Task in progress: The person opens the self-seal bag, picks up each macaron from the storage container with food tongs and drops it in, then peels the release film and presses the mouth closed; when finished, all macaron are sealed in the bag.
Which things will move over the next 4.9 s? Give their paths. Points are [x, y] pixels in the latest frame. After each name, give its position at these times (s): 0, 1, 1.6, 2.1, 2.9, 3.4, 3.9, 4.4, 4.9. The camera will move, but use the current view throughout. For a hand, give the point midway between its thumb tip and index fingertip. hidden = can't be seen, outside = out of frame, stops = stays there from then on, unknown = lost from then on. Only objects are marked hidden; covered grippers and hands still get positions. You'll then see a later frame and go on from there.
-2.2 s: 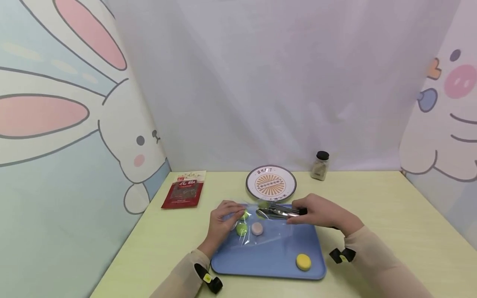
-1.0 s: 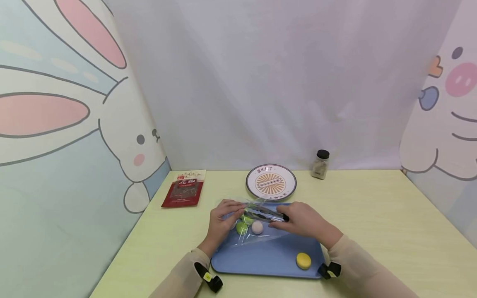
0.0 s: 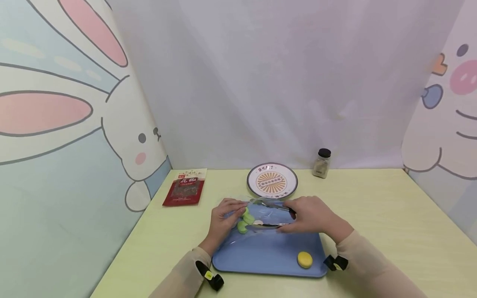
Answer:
metal tongs with black handle: [279, 217] [322, 215] [321, 217] [324, 223] [339, 253] [337, 239] stops
yellow macaron: [305, 259] [305, 259] [305, 259] [305, 259] [305, 259] [303, 248] [303, 243] [303, 237] [303, 237]
right hand: [286, 227] [323, 221] [324, 225] [326, 230] [339, 261] [338, 249] stops

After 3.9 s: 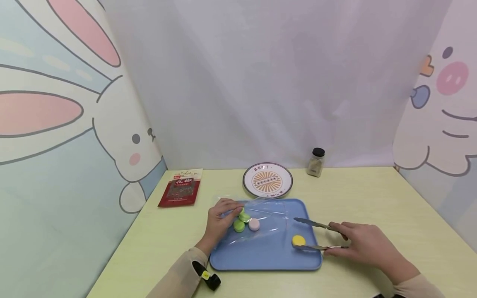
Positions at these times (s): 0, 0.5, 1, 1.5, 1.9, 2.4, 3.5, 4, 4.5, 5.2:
metal tongs with black handle: [331, 237] [332, 234] [332, 236] [331, 237] [330, 239] [328, 237] [290, 218] [296, 211] [279, 210] [275, 214]
yellow macaron: [299, 241] [299, 234] [299, 234] [299, 234] [299, 234] [299, 229] [265, 209] [272, 201] [257, 205] [246, 236]
right hand: [331, 245] [331, 244] [332, 244] [334, 249] [335, 251] [336, 249] [296, 230] [302, 221] [286, 221] [281, 226]

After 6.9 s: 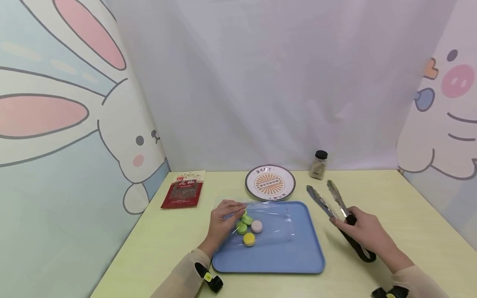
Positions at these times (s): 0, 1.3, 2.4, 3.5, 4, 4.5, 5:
clear self-seal bag: [257, 224] [259, 229] [260, 225] [270, 205] [268, 217] [267, 222] [264, 217]
yellow macaron: [249, 239] [249, 239] [249, 239] [287, 212] [289, 223] [282, 220] [278, 224]
left hand: [244, 212] [269, 202] [275, 198] [236, 178] [244, 186] [252, 191] [252, 186]
right hand: [342, 222] [294, 246] [285, 247] [307, 178] [293, 173] [249, 181] [257, 178]

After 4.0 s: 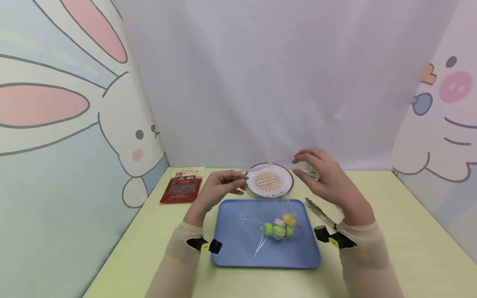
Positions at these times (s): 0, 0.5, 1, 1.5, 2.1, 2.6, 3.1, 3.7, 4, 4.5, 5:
yellow macaron: [290, 220] [284, 217] [281, 221] [277, 222] stops
left hand: [245, 184] [254, 188] [255, 184] [253, 183] [254, 186] [254, 188] [255, 188] [257, 188] [256, 187] [255, 187] [250, 184]
right hand: [295, 172] [252, 179] [260, 176] [255, 176] [253, 183] [255, 182] [256, 183] [262, 179] [264, 178] [266, 175] [281, 164]

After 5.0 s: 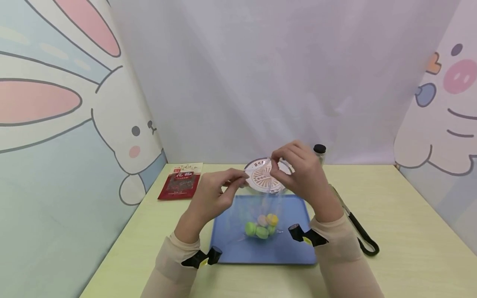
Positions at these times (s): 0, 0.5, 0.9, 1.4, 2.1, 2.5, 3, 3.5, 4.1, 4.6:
clear self-seal bag: [258, 210] [257, 209] [256, 211] [257, 211] [255, 209] [250, 206] [238, 200] [211, 190] [180, 189] [195, 192]
yellow macaron: [273, 219] [271, 219] [271, 219] [271, 219] [269, 219] [262, 219] [239, 223] [218, 214] [185, 208] [205, 214]
clear release film strip: [261, 168] hidden hidden hidden [258, 170] [267, 164] [268, 159] [271, 151] [280, 197] [275, 230]
left hand: [246, 182] [245, 180] [249, 183] [248, 184] [242, 179] [235, 176] [215, 166] [177, 157] [148, 156] [168, 156]
right hand: [277, 161] [259, 175] [254, 174] [258, 171] [273, 161] [284, 154] [294, 149] [306, 146] [286, 180] [287, 199]

